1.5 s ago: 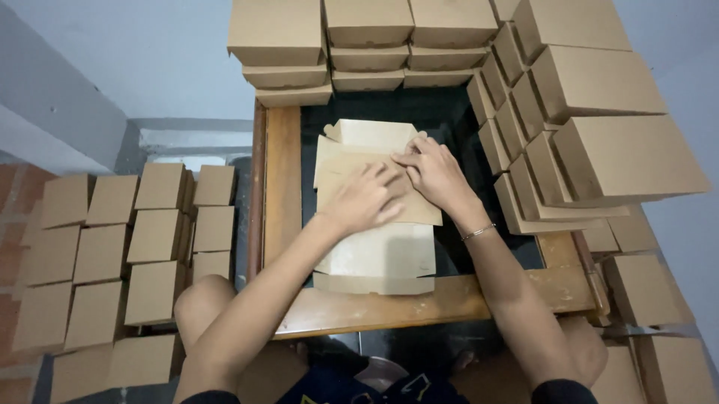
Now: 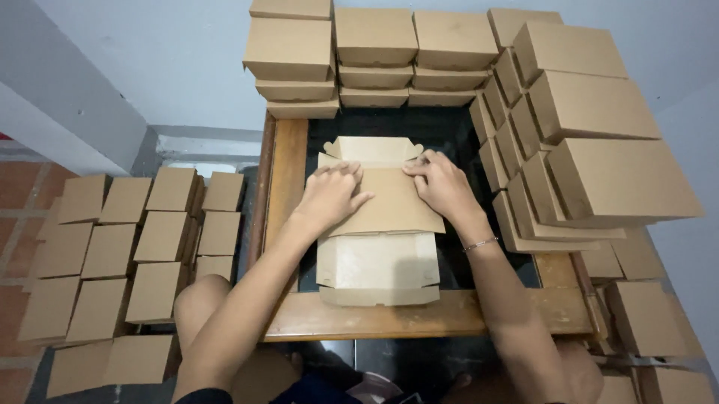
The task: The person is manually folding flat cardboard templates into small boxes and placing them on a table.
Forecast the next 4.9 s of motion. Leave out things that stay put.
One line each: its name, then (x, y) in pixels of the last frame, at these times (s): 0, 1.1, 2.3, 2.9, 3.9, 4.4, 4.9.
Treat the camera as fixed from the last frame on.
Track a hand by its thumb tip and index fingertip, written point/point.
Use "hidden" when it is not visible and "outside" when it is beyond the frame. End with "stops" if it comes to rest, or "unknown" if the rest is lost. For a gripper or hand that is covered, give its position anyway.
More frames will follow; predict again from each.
flat cardboard box template: (380, 199) (389, 197) (376, 165) (383, 217) (374, 222) stops
left hand: (370, 196)/(362, 171) (356, 169)/(361, 155) (350, 155)/(352, 134) (327, 124)/(362, 135) (343, 159)/(353, 147) (342, 162)/(354, 158) (340, 170)/(350, 175)
right hand: (419, 180)/(405, 178) (434, 150)/(424, 153) (421, 168)/(415, 159) (427, 154)/(428, 149) (409, 168)/(419, 160) (409, 166)/(413, 157) (413, 171)/(407, 174)

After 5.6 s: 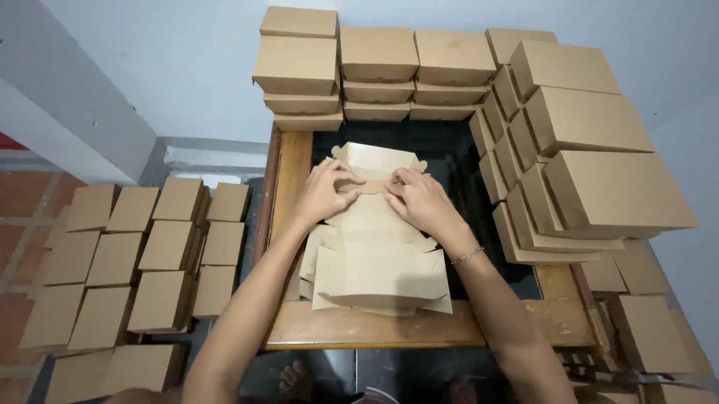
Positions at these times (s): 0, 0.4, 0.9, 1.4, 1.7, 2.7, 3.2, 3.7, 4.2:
flat cardboard box template: (379, 239) (378, 239) (378, 239) (381, 240) (383, 239) (379, 243) (382, 202) (409, 173) (411, 191)
left hand: (360, 194)/(363, 183) (361, 195)/(365, 179) (361, 193)/(361, 177) (358, 195)/(356, 183) (351, 195)/(348, 184) (366, 198)/(364, 183) (326, 152)/(333, 152) (352, 195)/(328, 200) (362, 213)/(342, 154)
right hand: (388, 197)/(391, 193) (378, 198)/(376, 188) (370, 198)/(366, 187) (395, 208)/(396, 190) (404, 217)/(415, 189) (405, 227)/(417, 195) (425, 218)/(435, 193) (458, 127)/(467, 102) (382, 245)/(380, 231)

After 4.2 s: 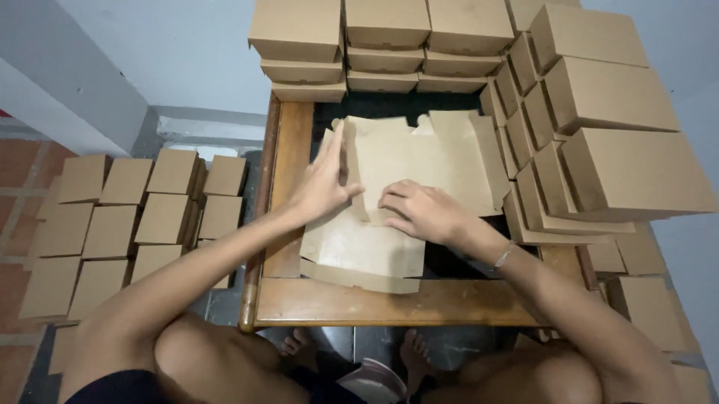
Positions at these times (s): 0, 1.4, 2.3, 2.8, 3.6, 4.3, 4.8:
left hand: (365, 189)/(344, 125) (360, 199)/(360, 189) (361, 191)/(359, 183) (340, 170)/(343, 152) (354, 182)/(350, 178) (358, 195)/(353, 194) (357, 194)/(353, 193)
right hand: (384, 222)/(382, 207) (367, 226)/(355, 213) (401, 219)/(400, 207) (390, 209)/(392, 204) (383, 217)/(378, 211) (397, 208)/(389, 202) (383, 210)/(358, 213)

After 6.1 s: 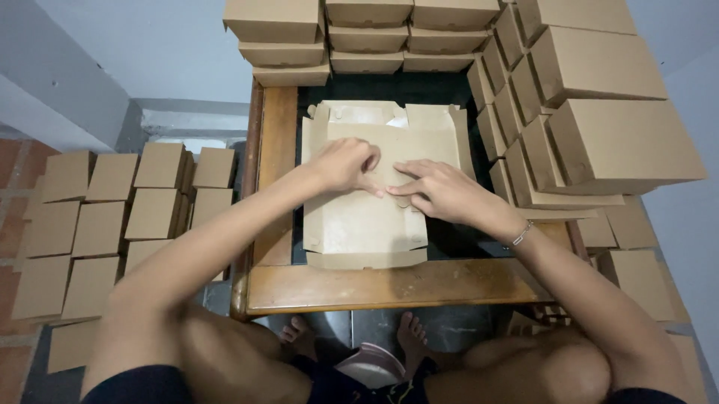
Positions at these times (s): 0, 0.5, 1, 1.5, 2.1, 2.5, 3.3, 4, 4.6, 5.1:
flat cardboard box template: (395, 155) (366, 146) (352, 155) (350, 155) (351, 155) (350, 154) (348, 153) (347, 155) (351, 156) (334, 144)
left hand: (380, 199)/(366, 175) (343, 191)/(335, 184) (359, 218)/(342, 200) (364, 196)/(346, 199) (356, 184)/(350, 182) (356, 181)/(349, 184) (360, 183)/(352, 183) (360, 183)/(354, 176) (371, 192)/(367, 173) (349, 178)/(345, 168)
right hand: (410, 196)/(392, 192) (384, 209)/(382, 185) (379, 207)/(382, 192) (380, 208)/(382, 203) (382, 201)/(380, 197) (376, 196)/(365, 196) (399, 193)/(386, 203) (397, 214)/(400, 200) (385, 244)/(394, 197) (382, 256)/(385, 160)

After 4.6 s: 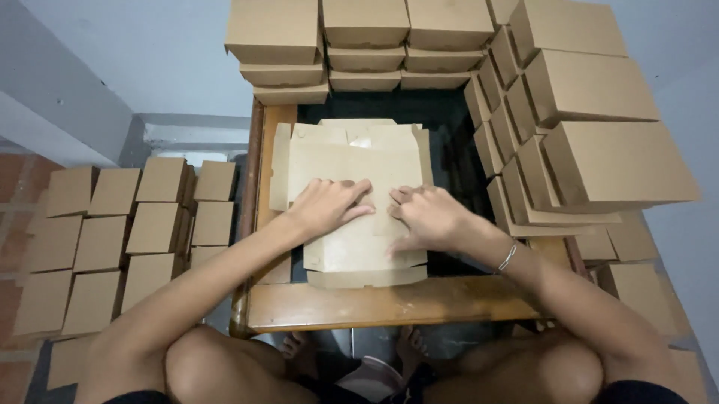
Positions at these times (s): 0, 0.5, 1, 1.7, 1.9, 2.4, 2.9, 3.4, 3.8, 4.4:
flat cardboard box template: (351, 174) (334, 162) (328, 166) (327, 163) (325, 162) (324, 163) (324, 163) (324, 161) (337, 164) (335, 164)
left hand: (371, 209)/(367, 190) (349, 196)/(345, 186) (355, 233)/(351, 201) (350, 194)/(341, 203) (343, 190)/(341, 195) (340, 187)/(345, 184) (352, 202)/(346, 195) (346, 205)/(346, 197) (364, 210)/(362, 201) (344, 205)/(350, 192)
right hand: (386, 261)/(394, 214) (383, 273)/(385, 178) (385, 270)/(390, 186) (392, 197)/(392, 196) (394, 193)/(392, 185) (385, 209)/(395, 209) (368, 220)/(373, 210) (386, 220)/(379, 206) (415, 225)/(410, 211) (405, 216)/(407, 205)

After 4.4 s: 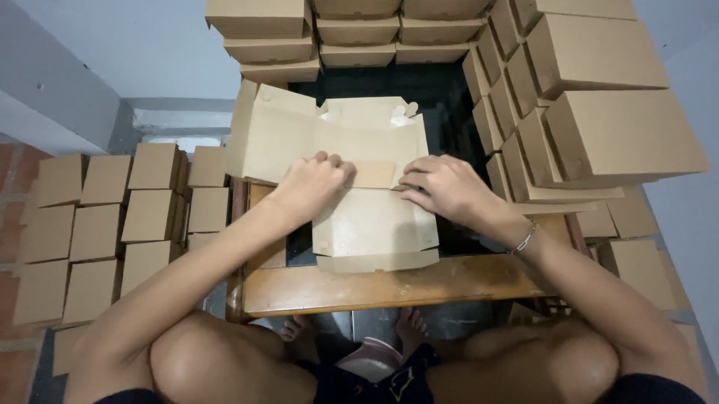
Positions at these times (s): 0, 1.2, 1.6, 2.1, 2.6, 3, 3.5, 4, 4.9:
flat cardboard box template: (328, 144) (320, 149) (319, 148) (319, 149) (318, 150) (318, 148) (307, 125) (340, 97) (394, 137)
left hand: (339, 186)/(344, 172) (372, 203)/(371, 192) (373, 205)/(371, 192) (371, 205)/(369, 188) (370, 205)/(367, 189) (363, 198)/(362, 189) (335, 133)/(335, 132) (412, 196)/(422, 127) (380, 225)/(382, 188)
right hand: (401, 195)/(404, 184) (396, 194)/(397, 192) (392, 204)/(387, 193) (403, 208)/(402, 198) (402, 210)/(399, 199) (409, 209)/(418, 208) (397, 193)/(403, 188) (396, 114)/(386, 113) (359, 95)/(337, 49)

